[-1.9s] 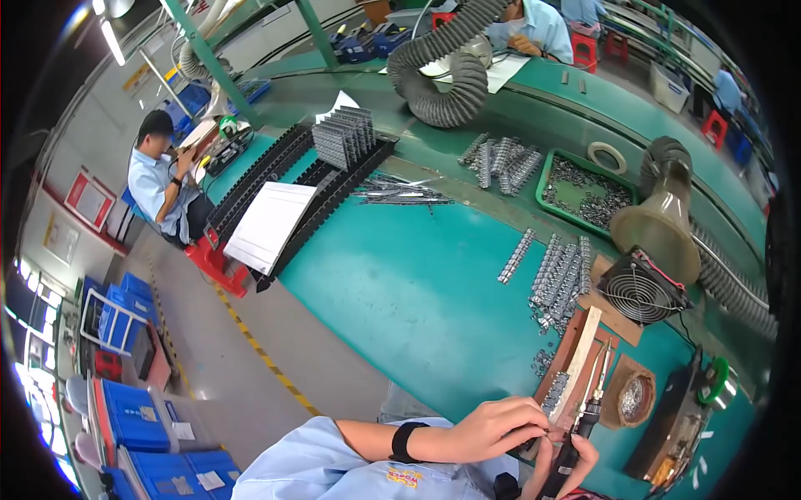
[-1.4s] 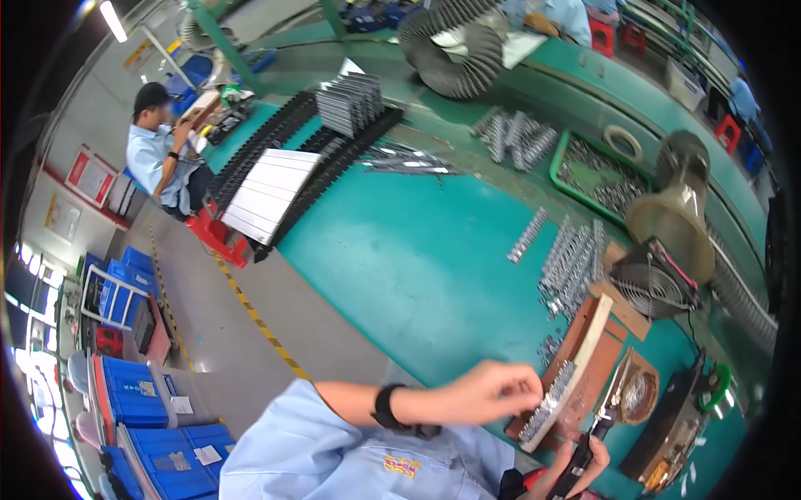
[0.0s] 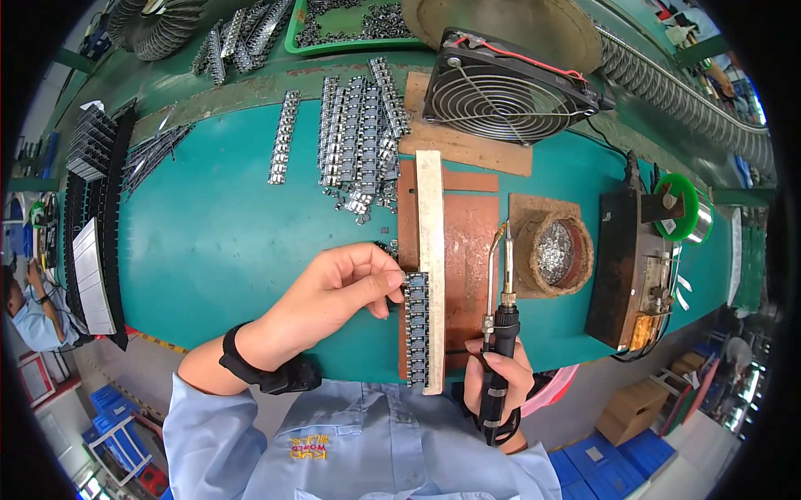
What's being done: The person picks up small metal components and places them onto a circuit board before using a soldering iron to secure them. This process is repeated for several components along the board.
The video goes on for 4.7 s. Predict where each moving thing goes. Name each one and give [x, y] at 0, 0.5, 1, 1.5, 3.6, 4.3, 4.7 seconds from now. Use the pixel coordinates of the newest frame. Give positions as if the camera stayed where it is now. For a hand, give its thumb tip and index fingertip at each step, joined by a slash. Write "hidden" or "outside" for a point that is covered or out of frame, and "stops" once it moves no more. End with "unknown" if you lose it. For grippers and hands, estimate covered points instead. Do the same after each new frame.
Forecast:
black soldering iron with solder feed tube: hidden [505, 322] [505, 323] [503, 337] [468, 359] [528, 326] [518, 321]
left hand: [397, 277]/[401, 284] [393, 279]/[399, 285] [396, 278]/[397, 286] [395, 278]/[399, 284] [400, 280]/[401, 288] [394, 273]/[398, 284] [352, 254]/[352, 248]

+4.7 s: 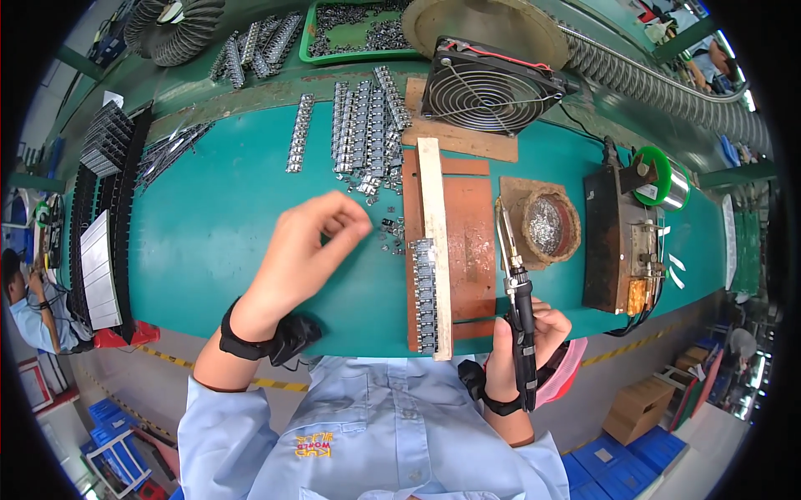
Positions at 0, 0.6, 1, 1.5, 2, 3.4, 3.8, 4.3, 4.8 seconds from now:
black soldering iron with solder feed tube: [518, 291] [514, 292] [511, 291] [509, 295] [507, 294] [505, 293] [504, 294] [505, 293] [482, 339]
small metal connector: hidden [395, 253] [404, 260] [410, 259] [409, 257] stops
left hand: [364, 230]/[363, 225] [381, 260]/[381, 251] [393, 266]/[391, 260] [404, 265]/[396, 257] [398, 259]/[390, 248] [399, 258]/[395, 247] [396, 259]/[390, 248] [399, 256]/[393, 245] [406, 257]/[399, 246]
right hand: [491, 322]/[538, 313] [491, 325]/[533, 313] [489, 326]/[531, 315] [487, 328]/[529, 315] [479, 330]/[528, 316] [485, 332]/[527, 316] [483, 333]/[526, 317] [485, 339]/[527, 311] [480, 384]/[502, 345]

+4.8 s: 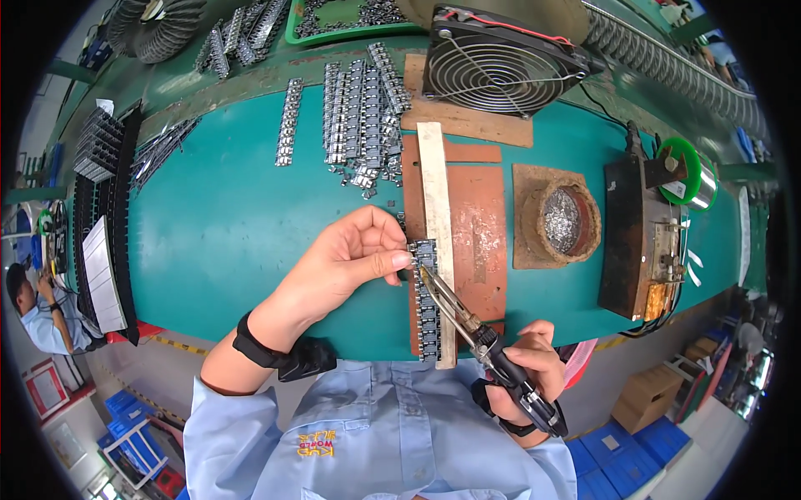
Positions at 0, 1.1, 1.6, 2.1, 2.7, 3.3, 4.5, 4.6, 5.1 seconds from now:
black soldering iron with solder feed tube: [488, 346] [490, 346] [488, 338] [579, 319] [519, 347] [491, 350] [526, 306] stops
small metal connector: hidden hidden hidden hidden hidden hidden [356, 214] [374, 216] [391, 239]
left hand: [407, 258]/[400, 244] [409, 257]/[402, 243] [410, 256]/[403, 242] [410, 257]/[402, 244] [375, 227]/[373, 229] [367, 228]/[365, 230] [361, 224]/[355, 215] [362, 224]/[360, 211] [379, 245]/[384, 236]
right hand: [483, 394]/[509, 353] [479, 382]/[508, 353] [481, 376]/[507, 342] [547, 350]/[582, 325] [501, 388]/[538, 351] [481, 390]/[511, 356] [500, 345]/[545, 330] stops

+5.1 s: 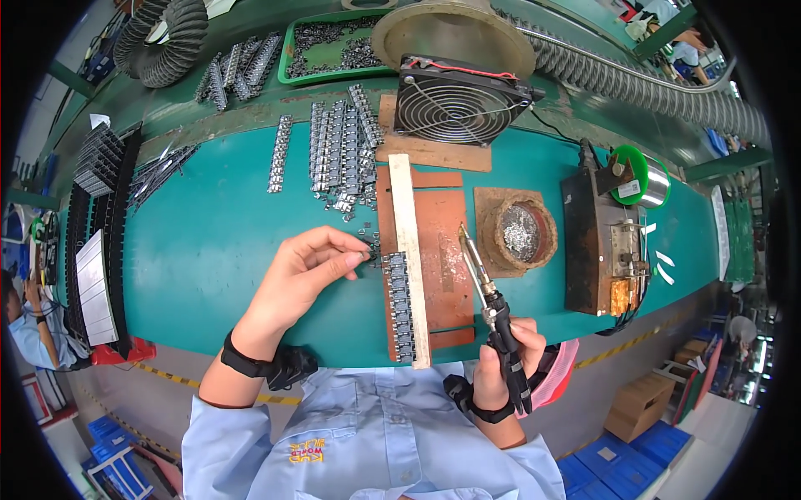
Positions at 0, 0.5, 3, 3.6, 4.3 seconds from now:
black soldering iron with solder feed tube: [497, 312] [495, 311] [454, 355] [465, 353] [460, 349]
small metal connector: [368, 254] [384, 285] stops
left hand: [358, 259]/[363, 252] [374, 284]/[368, 273] [384, 282]/[379, 274] [384, 283]/[379, 274] [352, 251]/[353, 251]
right hand: [472, 348]/[511, 330] [476, 351]/[513, 329] [450, 394]/[478, 368] [458, 391]/[490, 363] [455, 386]/[484, 358]

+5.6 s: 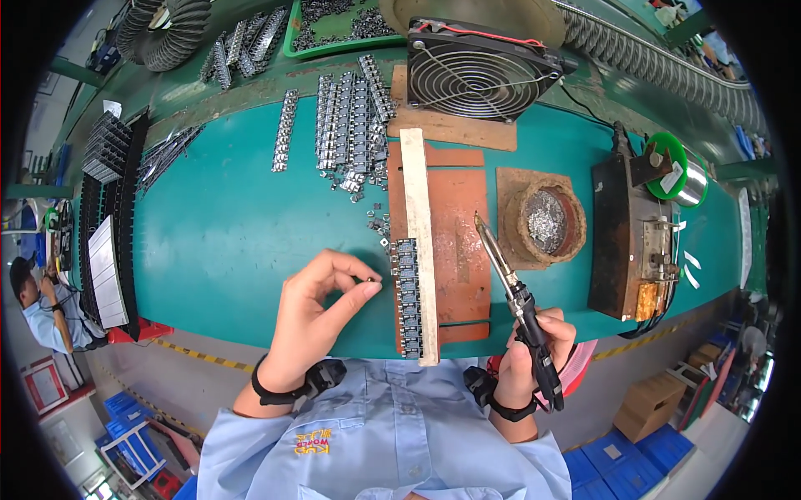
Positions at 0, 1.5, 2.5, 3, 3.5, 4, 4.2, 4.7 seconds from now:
black soldering iron with solder feed tube: [522, 304] [537, 298] [524, 301] [525, 304] [522, 306] [520, 305] [520, 305] [492, 354]
small metal connector: [373, 280] hidden [374, 292] [394, 290] stops
left hand: [372, 287]/[368, 282] [400, 316]/[400, 301] [370, 295]/[381, 286] [384, 291]/[394, 290] [391, 288]/[398, 287] stops
right hand: [512, 348]/[540, 319] [532, 340]/[555, 315] [516, 346]/[545, 319] [514, 351]/[545, 323] [509, 355]/[540, 326] [508, 353]/[540, 325] [508, 353]/[540, 325] [484, 399]/[521, 368]

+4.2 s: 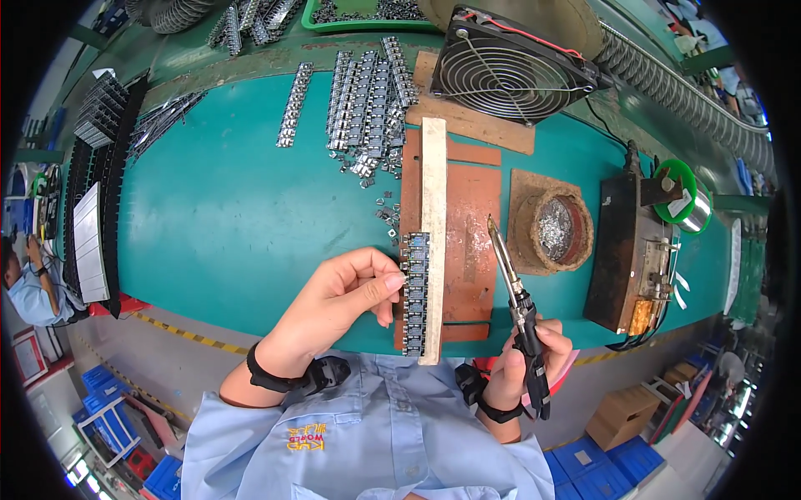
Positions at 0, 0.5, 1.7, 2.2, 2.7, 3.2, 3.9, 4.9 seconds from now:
black soldering iron with solder feed tube: [522, 309] [492, 357] [471, 362] [503, 352] [522, 310] [520, 310] [520, 308] [469, 283]
small metal connector: hidden hidden hidden hidden hidden [393, 236] [394, 237] [394, 277]
right hand: [507, 357]/[539, 330] [480, 400]/[519, 372] [460, 400]/[495, 377] [477, 392]/[519, 365] [505, 351]/[536, 326] [502, 352]/[534, 328] [505, 347]/[534, 325] [430, 327]/[431, 312]

